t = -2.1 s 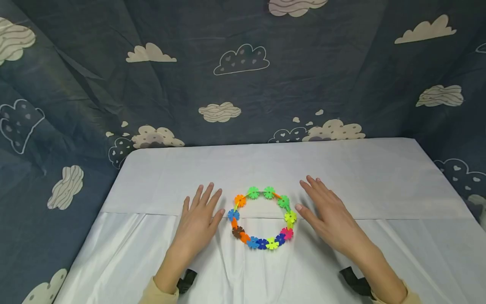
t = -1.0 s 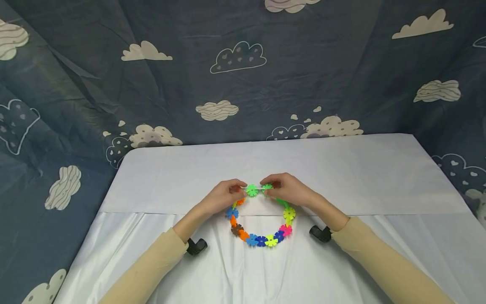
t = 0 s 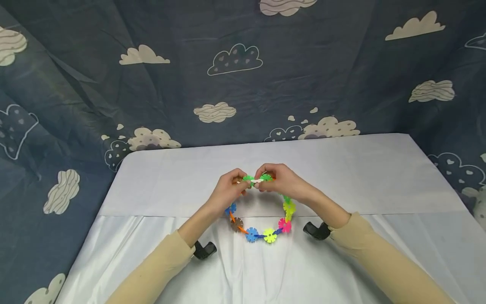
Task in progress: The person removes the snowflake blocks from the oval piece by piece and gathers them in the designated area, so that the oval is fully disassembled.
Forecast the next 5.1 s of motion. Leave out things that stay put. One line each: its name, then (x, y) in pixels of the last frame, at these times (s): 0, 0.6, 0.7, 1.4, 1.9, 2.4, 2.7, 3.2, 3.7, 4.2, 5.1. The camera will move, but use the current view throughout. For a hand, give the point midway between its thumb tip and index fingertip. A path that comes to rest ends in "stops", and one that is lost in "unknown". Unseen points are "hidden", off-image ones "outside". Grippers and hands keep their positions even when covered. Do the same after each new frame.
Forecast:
multicolored snowflake block chain: (260, 211) (260, 209) (260, 211) (259, 203) (260, 200) (258, 199) stops
white snowflake block: (257, 181) (259, 192) (262, 199) (261, 209) (263, 212) (263, 216) (261, 216) (260, 218) stops
green snowflake block: (266, 178) (272, 192) (273, 199) (273, 207) (274, 214) (276, 220) (274, 221) (274, 222) stops
orange snowflake block: hidden (283, 192) (283, 199) (284, 207) hidden hidden hidden hidden hidden hidden hidden
left hand: (257, 181) (260, 192) (261, 199) (261, 211) (261, 216) (264, 217) (261, 218) (258, 224) (259, 222) (259, 222) (251, 220)
right hand: (262, 184) (268, 192) (269, 199) (270, 210) (268, 214) (268, 222) (266, 222) (266, 225) (266, 224) (266, 224) (261, 224)

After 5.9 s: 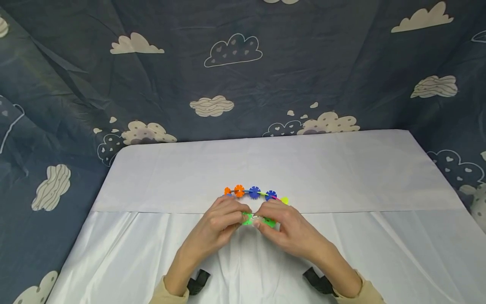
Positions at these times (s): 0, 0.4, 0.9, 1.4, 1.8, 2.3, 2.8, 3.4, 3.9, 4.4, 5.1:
multicolored snowflake block chain: (255, 195) (255, 194) (255, 193) (256, 189) (260, 184) (274, 180) (302, 174) (311, 173) (312, 177) (311, 180) (312, 183)
white snowflake block: (255, 217) (255, 217) (256, 217) (263, 212) (267, 211) (269, 212) (271, 207) (269, 204) (257, 215) (253, 219) (252, 222)
green snowflake block: (269, 222) (269, 222) (269, 222) (275, 217) (281, 214) (283, 216) (284, 212) (279, 208) (269, 215) (263, 219) (260, 223)
orange snowflake block: hidden hidden hidden hidden hidden hidden hidden (286, 211) (278, 218) hidden hidden
left hand: (252, 221) (251, 221) (253, 217) (239, 202) (221, 191) (222, 194) (224, 195) (241, 203) (262, 215) (264, 221) (261, 224)
right hand: (262, 224) (262, 225) (261, 223) (266, 219) (274, 216) (275, 218) (276, 211) (271, 207) (262, 218) (260, 221) (265, 227)

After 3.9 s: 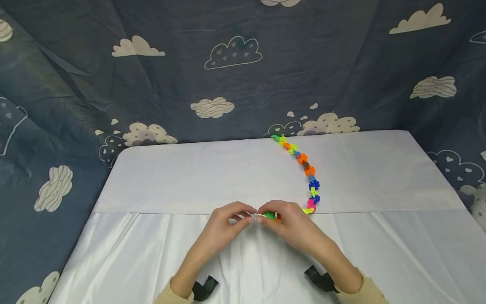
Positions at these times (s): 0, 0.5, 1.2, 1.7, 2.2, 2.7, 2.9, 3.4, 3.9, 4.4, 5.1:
multicolored snowflake block chain: (312, 177) (311, 180) (311, 183) (311, 185) (313, 187) stops
white snowflake block: (257, 215) (253, 219) (252, 222) (251, 222) (249, 220) (231, 203) (216, 203) (208, 205) stops
green snowflake block: (269, 215) (263, 219) (260, 223) (259, 223) (260, 222) (260, 220) (259, 219) (258, 220) (258, 221) (257, 221) (253, 223)
orange snowflake block: (278, 218) hidden hidden (271, 222) (271, 222) (273, 222) (273, 223) (272, 223) (270, 222) (269, 221) (263, 225)
left hand: (262, 216) (264, 221) (261, 224) (258, 223) (255, 220) (242, 205) (229, 204) (215, 204) (220, 203) (256, 219) (259, 225)

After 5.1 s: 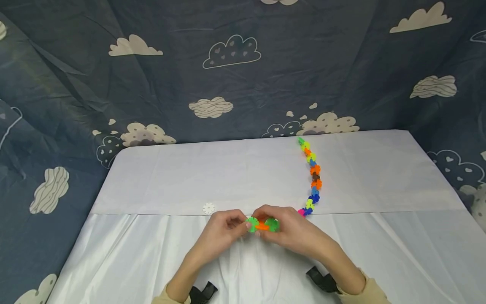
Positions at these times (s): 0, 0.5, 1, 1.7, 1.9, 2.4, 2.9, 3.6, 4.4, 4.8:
multicolored snowflake block chain: (315, 189) (315, 192) (323, 201) (326, 201) (326, 200) (326, 200) (327, 200) (326, 200) stops
green snowflake block: (252, 224) (247, 219) (245, 218) (234, 210) (225, 204) (216, 204) (218, 211) stops
orange snowflake block: (262, 226) (256, 220) (256, 220) (260, 214) (259, 216) (259, 217) (259, 218) (258, 218) (257, 221) (249, 214)
green snowflake block: (272, 225) (269, 224) (269, 225) (275, 222) (275, 222) (275, 222) (275, 222) (274, 222) (270, 223) (260, 217)
left hand: (258, 226) (254, 222) (256, 222) (244, 215) (236, 207) (222, 201) (224, 205) (244, 209) (261, 221) (253, 213)
right hand: (261, 226) (261, 224) (261, 222) (265, 218) (265, 219) (264, 220) (266, 220) (264, 221) (259, 226) (264, 215)

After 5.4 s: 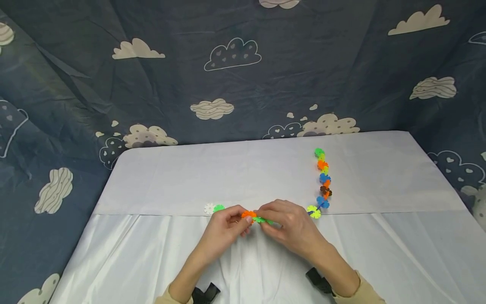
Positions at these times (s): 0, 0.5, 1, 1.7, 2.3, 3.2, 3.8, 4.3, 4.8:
multicolored snowflake block chain: (324, 199) (324, 199) (325, 200) (323, 200) (323, 202) (320, 201) (320, 205) (325, 212) (328, 216)
orange snowflake block: (248, 215) (248, 217) (242, 214) (218, 204) (224, 207) stops
left hand: (260, 220) (260, 222) (252, 218) (223, 206) (250, 215) (259, 223) stops

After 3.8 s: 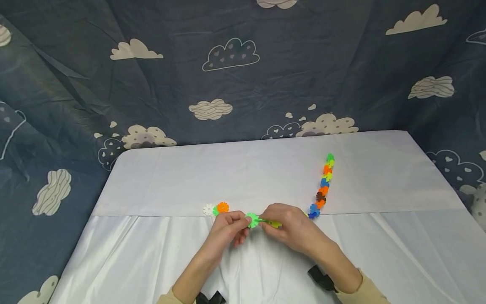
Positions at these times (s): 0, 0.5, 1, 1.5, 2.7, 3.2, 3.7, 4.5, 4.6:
multicolored snowflake block chain: (319, 204) (324, 212) (326, 216) (328, 219) (330, 220) (328, 218) stops
green snowflake block: (252, 220) (250, 219) (250, 218) (249, 219) (243, 214) (215, 202) (203, 213) hidden hidden
left hand: (258, 224) (257, 222) (256, 222) (255, 222) (251, 217) (222, 206) (208, 211) (228, 213) (235, 215)

